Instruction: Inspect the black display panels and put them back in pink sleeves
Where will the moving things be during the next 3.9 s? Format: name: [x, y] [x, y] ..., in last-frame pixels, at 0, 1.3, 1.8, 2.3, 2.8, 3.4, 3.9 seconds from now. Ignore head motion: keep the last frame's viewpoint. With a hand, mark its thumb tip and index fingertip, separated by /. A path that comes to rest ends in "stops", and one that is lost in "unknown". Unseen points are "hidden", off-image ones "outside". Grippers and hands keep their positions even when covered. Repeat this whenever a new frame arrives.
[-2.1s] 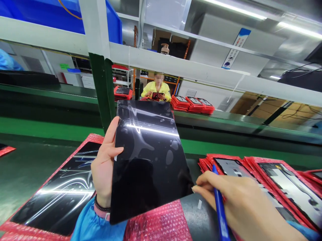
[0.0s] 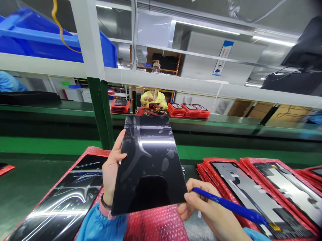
black display panel: [149, 164] [144, 171] [133, 166] [147, 172] [150, 199] [147, 207] [149, 207]
pink bubble sleeve: [156, 224] [156, 224] [156, 224] [156, 224] [156, 224] [148, 221] [150, 218]
blue pen: [229, 206] [232, 235] [223, 227] [223, 209] [179, 192] [174, 219] [176, 218]
left hand: [130, 152]/[124, 130] [115, 164]/[104, 139] [101, 169]/[80, 144] [123, 170]/[113, 143] [132, 188]/[132, 172] [128, 220]/[129, 214] [141, 206]/[132, 202]
right hand: [182, 191]/[188, 196] [192, 203]/[204, 201] [191, 184]/[197, 183] [198, 181]/[188, 173] [171, 189]/[169, 178] [168, 208]/[167, 190] [170, 205]/[169, 191]

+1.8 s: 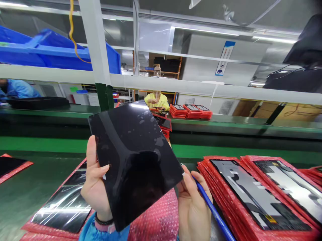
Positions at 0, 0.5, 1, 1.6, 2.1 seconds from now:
black display panel: [135, 159] [148, 165] [152, 192] [149, 200] [150, 199]
pink bubble sleeve: [153, 220] [153, 220] [153, 220] [149, 210] [151, 207]
blue pen: [211, 208] [215, 196] [178, 185] [174, 211] [176, 210]
left hand: [109, 157]/[92, 136] [126, 160]/[118, 139] [135, 181]/[135, 168] [131, 209]/[132, 205] [143, 196]/[135, 193]
right hand: [185, 172]/[191, 173] [193, 172]/[185, 166] [171, 183]/[169, 174] [168, 201]/[168, 185] [171, 198]/[169, 186]

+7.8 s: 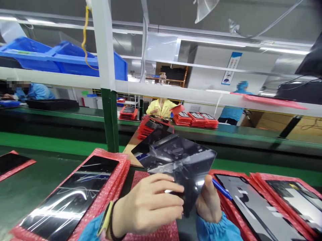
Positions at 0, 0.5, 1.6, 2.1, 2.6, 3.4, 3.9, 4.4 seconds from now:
black display panel: [176, 164] [181, 159] [150, 143] [150, 158] [147, 165] [152, 173] [151, 176] [156, 179]
blue pen: hidden [226, 185] [196, 186] [202, 191] [217, 201] [195, 198] [182, 191] [197, 194]
left hand: [173, 211]/[187, 210] [147, 145]/[145, 149] [111, 143]/[113, 143] [111, 143]/[113, 143] [113, 142]/[113, 146] [128, 147]/[134, 152] [128, 151]/[133, 158] [131, 161]/[140, 166]

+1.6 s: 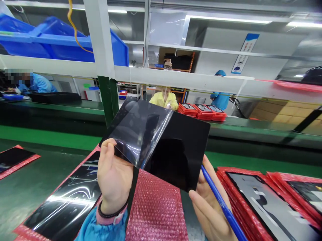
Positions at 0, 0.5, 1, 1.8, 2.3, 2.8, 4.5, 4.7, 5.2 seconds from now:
black display panel: [158, 144] [160, 161] [156, 169] [163, 182] [163, 185] [169, 189] [192, 190] [192, 190] [193, 192]
blue pen: [221, 202] [232, 211] [253, 225] [223, 220] [201, 205] [222, 209] [250, 183] [237, 177] [240, 178]
left hand: [111, 143]/[114, 142] [113, 141]/[114, 142] [115, 140]/[115, 145] [131, 148]/[139, 154] [132, 153]/[139, 161] [136, 166]/[148, 172] [169, 191]/[155, 154] [177, 206]/[161, 160] [178, 213]/[179, 183]
right hand: [192, 185]/[202, 152] [198, 181]/[195, 166] [210, 187]/[196, 187] [183, 196]/[176, 182] [174, 212]/[199, 161] [183, 205]/[194, 197] [221, 182]/[237, 184] [218, 172]/[230, 171] [219, 175]/[234, 175]

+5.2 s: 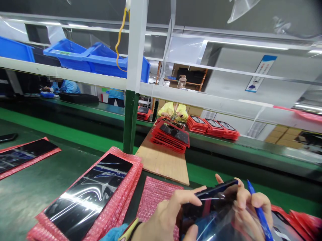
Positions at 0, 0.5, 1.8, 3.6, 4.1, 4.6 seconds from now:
black display panel: [211, 216] [202, 215] [196, 221] outside outside [124, 225]
pink bubble sleeve: [153, 197] [153, 197] [153, 197] [153, 197] outside outside
blue pen: [260, 211] [250, 213] [251, 213] [193, 217] [184, 227] [209, 205]
left hand: [194, 235]/[195, 203] [191, 216]/[191, 190] [171, 164]/[174, 165] [136, 220]/[134, 206] [155, 227]/[151, 219] [132, 192]/[131, 178]
right hand: [236, 203]/[253, 206] [222, 192]/[235, 195] [218, 188]/[226, 185] [180, 204]/[184, 203] [178, 206]/[179, 202] [200, 191]/[199, 186]

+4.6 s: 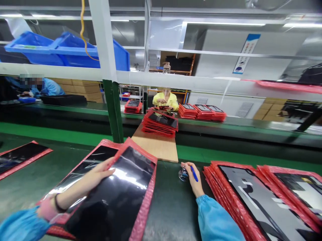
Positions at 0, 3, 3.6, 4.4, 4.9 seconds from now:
black display panel: [116, 194] [73, 190] stops
pink bubble sleeve: [133, 197] [85, 193] stops
blue pen: [194, 173] hidden outside hidden hidden
stack of panels in pink sleeves: [252, 204] outside [174, 204] hidden hidden
left hand: [119, 168]/[120, 159] [202, 197]/[202, 208] [162, 163]/[160, 166] unknown

